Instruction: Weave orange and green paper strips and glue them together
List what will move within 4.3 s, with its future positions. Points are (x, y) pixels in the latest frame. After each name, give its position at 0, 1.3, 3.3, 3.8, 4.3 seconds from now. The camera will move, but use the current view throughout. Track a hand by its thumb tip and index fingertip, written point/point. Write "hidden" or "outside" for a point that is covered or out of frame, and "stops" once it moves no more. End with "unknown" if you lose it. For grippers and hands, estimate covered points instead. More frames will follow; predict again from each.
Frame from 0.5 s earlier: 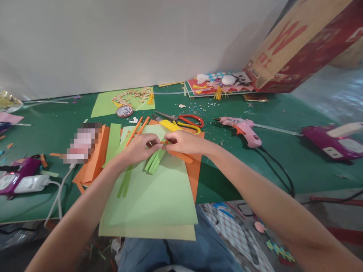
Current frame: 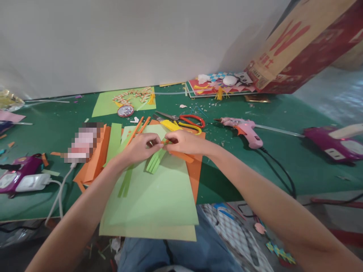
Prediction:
woven orange and green paper strips: (163, 146) (162, 143) (132, 119) (131, 118) (145, 127)
left hand: (162, 144)/(158, 149) (161, 142)/(157, 147) (132, 116)/(123, 129) (131, 114)/(122, 128) unknown
right hand: (166, 147)/(175, 143) (162, 145)/(173, 147) (187, 100)/(183, 104) (212, 88)/(207, 89) (181, 99)/(160, 120)

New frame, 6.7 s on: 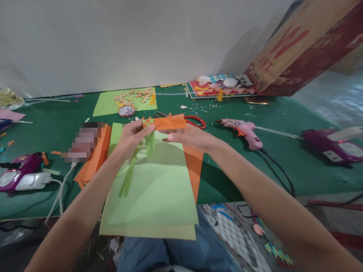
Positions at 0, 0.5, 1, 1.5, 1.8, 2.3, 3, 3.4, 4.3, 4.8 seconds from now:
woven orange and green paper strips: (150, 126) (157, 132) (160, 136) (162, 139) (163, 140) (163, 140) (146, 126) (151, 132) (158, 138) (154, 136)
left hand: (157, 128)/(148, 135) (164, 135)/(153, 145) (165, 135)/(152, 146) (165, 139)/(156, 149) (115, 121)/(107, 112) (135, 118)/(136, 114) (149, 124)/(144, 131) (155, 131)/(149, 135) (163, 141)/(144, 145) (158, 138)/(154, 144)
right hand: (166, 137)/(157, 132) (165, 128)/(168, 133) (163, 132)/(166, 137) (160, 136)/(165, 139) (163, 132)/(167, 136) (161, 132)/(166, 136) (166, 121)/(169, 127) (194, 97)/(186, 112) (162, 141)/(169, 145) (160, 140)/(169, 146)

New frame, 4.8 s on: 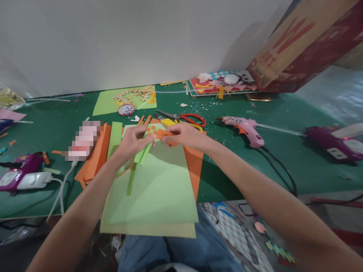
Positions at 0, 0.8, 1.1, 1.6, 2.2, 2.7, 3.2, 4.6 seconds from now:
woven orange and green paper strips: (153, 134) (136, 119) (145, 125) (158, 133) (160, 137) (161, 140) stops
left hand: (157, 136)/(153, 143) (138, 117)/(136, 128) unknown
right hand: (159, 139)/(169, 144) (165, 131)/(171, 136) (185, 98)/(181, 116) (161, 134)/(169, 139) (160, 137)/(172, 141) (160, 140)/(174, 141) (160, 141)/(174, 143) (160, 143)/(173, 145)

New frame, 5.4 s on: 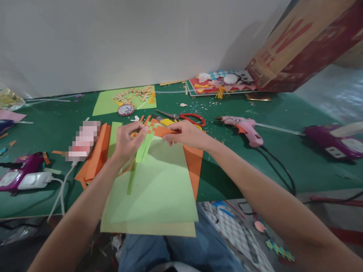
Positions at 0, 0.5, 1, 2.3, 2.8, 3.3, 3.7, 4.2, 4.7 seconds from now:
woven orange and green paper strips: (151, 133) (157, 139) (157, 138) (146, 124) (154, 133) (156, 136) (150, 131) (153, 134) (138, 119)
left hand: (149, 126)/(141, 138) (161, 136)/(145, 145) (159, 136)/(151, 147) (150, 123)/(145, 138) (160, 133)/(153, 143) (159, 138)/(154, 147) (154, 128)/(149, 141) (156, 131)/(150, 144) (142, 117)/(140, 131)
right hand: (160, 138)/(174, 141) (159, 142)/(167, 145) (159, 142)/(168, 144) (164, 147)/(165, 150) (162, 126)/(160, 121) (159, 137)/(167, 142) (163, 130)/(168, 135) (159, 137)/(180, 139) (167, 124)/(173, 133)

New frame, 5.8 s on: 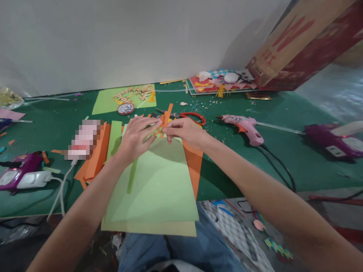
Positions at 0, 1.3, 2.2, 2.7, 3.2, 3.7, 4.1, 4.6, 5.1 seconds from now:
left hand: (156, 133)/(164, 123) (159, 132)/(155, 141) (161, 143)/(156, 151) (161, 137)/(161, 140) (161, 138)/(161, 142) (163, 138)/(159, 143) (160, 134)/(155, 139) (162, 133)/(148, 138) (159, 133)/(153, 139)
right hand: (159, 131)/(168, 137) (170, 114)/(174, 120) (158, 137)/(154, 137) (160, 132)/(158, 132) (160, 132)/(162, 136) (173, 114)/(175, 119) (181, 101)/(182, 116) (159, 135)/(165, 141) (160, 135)/(165, 142)

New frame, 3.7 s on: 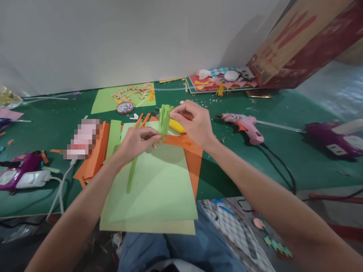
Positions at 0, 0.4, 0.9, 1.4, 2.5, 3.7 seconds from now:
woven orange and green paper strips: (163, 132) (161, 132) (155, 130) stops
left hand: (162, 137)/(158, 142) (159, 133)/(154, 138) (161, 132)/(147, 137) (158, 132)/(152, 138) stops
right hand: (172, 113)/(174, 118) (180, 99)/(181, 115) (158, 134)/(165, 140) (159, 134)/(164, 141) (161, 128)/(172, 137) (160, 135)/(164, 139)

